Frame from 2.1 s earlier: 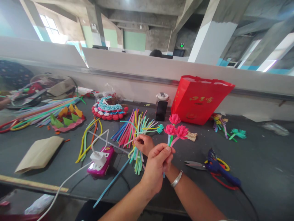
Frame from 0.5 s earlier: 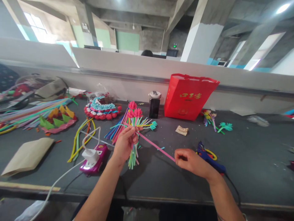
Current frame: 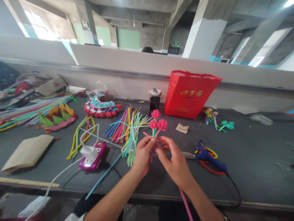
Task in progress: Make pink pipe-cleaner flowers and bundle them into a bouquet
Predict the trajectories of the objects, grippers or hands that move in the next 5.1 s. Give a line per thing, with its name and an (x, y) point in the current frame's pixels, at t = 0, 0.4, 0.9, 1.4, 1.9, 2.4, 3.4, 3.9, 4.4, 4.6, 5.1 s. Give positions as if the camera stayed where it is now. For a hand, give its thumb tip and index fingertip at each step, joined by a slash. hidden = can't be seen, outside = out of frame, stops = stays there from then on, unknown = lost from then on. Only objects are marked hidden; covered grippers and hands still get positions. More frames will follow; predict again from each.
bunch of pink pipe-cleaner flowers: (155, 132) (149, 130) (154, 132) (155, 134) (160, 137) (159, 138) stops
long pink pipe cleaner: (174, 174) (180, 159) (180, 160) (179, 165) (181, 168) (182, 170) (180, 183) (179, 181) (178, 184) (177, 182) (173, 180)
left hand: (156, 139)/(157, 141) (151, 136)/(152, 139) (154, 139)/(155, 142) (155, 140)/(155, 143) (155, 140)/(155, 147) (154, 141)/(154, 148) (157, 144)/(155, 152) (158, 146)/(157, 150) (158, 150)/(163, 149) (157, 146)/(160, 151) (155, 147)/(152, 153)
right hand: (160, 149)/(160, 138) (168, 145)/(166, 147) (168, 147)/(166, 145) (164, 147)/(162, 147) (167, 150)/(164, 150) (168, 150)/(164, 150) (160, 145)/(158, 147) (159, 145)/(159, 147) (160, 144)/(160, 148) (160, 145)/(159, 147) (155, 150)/(155, 148)

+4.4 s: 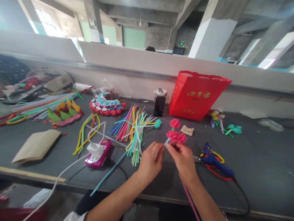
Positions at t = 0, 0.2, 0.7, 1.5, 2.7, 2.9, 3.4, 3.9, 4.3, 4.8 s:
long pink pipe cleaner: (185, 186) (184, 185) (181, 183) (177, 184) (175, 185) (174, 186) (172, 185) (170, 184) (175, 184) (174, 183)
left hand: (164, 150)/(169, 150) (163, 147)/(166, 152) (162, 147)/(158, 153) (165, 148)/(166, 152) (162, 152)/(161, 155) (163, 155)/(161, 159) (161, 150)/(165, 150) (161, 150)/(158, 153) (164, 147)/(160, 152) (166, 148)/(164, 151)
right hand: (166, 144)/(166, 148) (166, 145)/(164, 147) (162, 150)/(161, 148) (166, 148)/(164, 147) (165, 152)/(163, 151) (165, 154)/(164, 154) (164, 146)/(163, 148) (163, 148)/(163, 149) (164, 147)/(164, 149) (166, 145)/(165, 146)

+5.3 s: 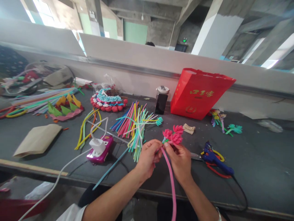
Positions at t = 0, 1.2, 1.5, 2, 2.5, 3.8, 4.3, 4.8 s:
bunch of pink pipe-cleaner flowers: (168, 139) (169, 138) (170, 137) (171, 137) (170, 136) (164, 131) (169, 136) (172, 144)
long pink pipe cleaner: (172, 180) (179, 180) (179, 180) (178, 180) (178, 179) (167, 174) (178, 176) (182, 182)
left hand: (163, 144)/(161, 148) (164, 145)/(166, 150) (165, 145)/(164, 150) (167, 145)/(167, 146) (166, 144)/(163, 149) (158, 138)/(157, 142) (162, 141)/(161, 145) (165, 145)/(163, 149)
right hand: (166, 144)/(164, 147) (167, 145)/(166, 144) (167, 146)/(166, 145) (168, 144)/(165, 144) (166, 145)/(165, 145) (164, 146)/(163, 142) (172, 145)/(167, 140) (167, 146)/(166, 149)

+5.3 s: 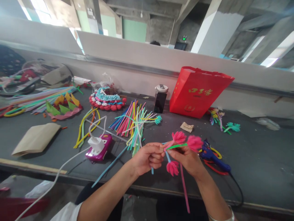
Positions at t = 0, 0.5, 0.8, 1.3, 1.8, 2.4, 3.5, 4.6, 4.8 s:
bunch of pink pipe-cleaner flowers: (172, 148) (171, 140) (169, 140) (167, 137) (167, 136) (168, 138) (173, 142) (170, 139) (171, 139)
long pink pipe cleaner: (182, 175) (178, 178) (176, 179) (173, 179) (172, 176) (173, 176) (187, 174) (180, 176) (179, 176)
left hand: (163, 153)/(162, 155) (163, 147)/(165, 145) (163, 144)/(163, 150) (164, 143)/(162, 149) (161, 143)/(163, 149) (163, 145)/(159, 149) (165, 146)/(163, 151) stops
right hand: (168, 151)/(164, 149) (166, 142)/(164, 142) (164, 144)/(162, 143) (165, 142)/(164, 146) (165, 142)/(163, 144) (165, 144)/(164, 148) (167, 146)/(167, 148) (167, 144)/(165, 142) (167, 144)/(167, 147)

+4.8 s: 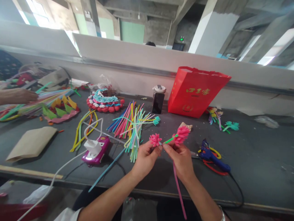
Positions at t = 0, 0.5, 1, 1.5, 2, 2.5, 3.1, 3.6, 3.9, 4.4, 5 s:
long pink pipe cleaner: (176, 179) (177, 177) (180, 179) (178, 179) (184, 176) (181, 176) (177, 178) (176, 179) (178, 178) (178, 181) (189, 182)
left hand: (163, 147)/(160, 153) (162, 147)/(159, 151) (163, 146)/(161, 151) (161, 147)/(163, 149) (162, 148)/(160, 152) (163, 146)/(163, 150) (164, 148)/(164, 148) (162, 147)/(161, 153) (163, 151)/(159, 157) (162, 148)/(164, 148) (163, 152)/(162, 154)

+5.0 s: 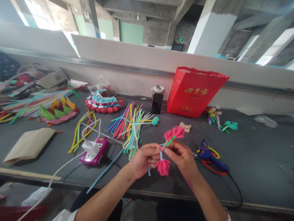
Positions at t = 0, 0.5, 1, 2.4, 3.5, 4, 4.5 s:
bunch of pink pipe-cleaner flowers: (166, 146) (166, 145) (167, 143) (163, 146) (161, 143) (158, 143) (149, 135)
long pink pipe cleaner: (187, 182) hidden hidden hidden (164, 145) (180, 154) (183, 140)
left hand: (161, 152)/(160, 154) (164, 147)/(161, 150) (164, 148)/(163, 149) (158, 147)/(156, 146) (162, 146)/(158, 146) (159, 144)/(155, 145) (150, 137)/(147, 138)
right hand: (165, 150)/(163, 152) (164, 148)/(162, 150) (164, 146)/(163, 147) (163, 147)/(163, 149) (168, 144)/(169, 140) (197, 140)/(194, 142) outside/(183, 219)

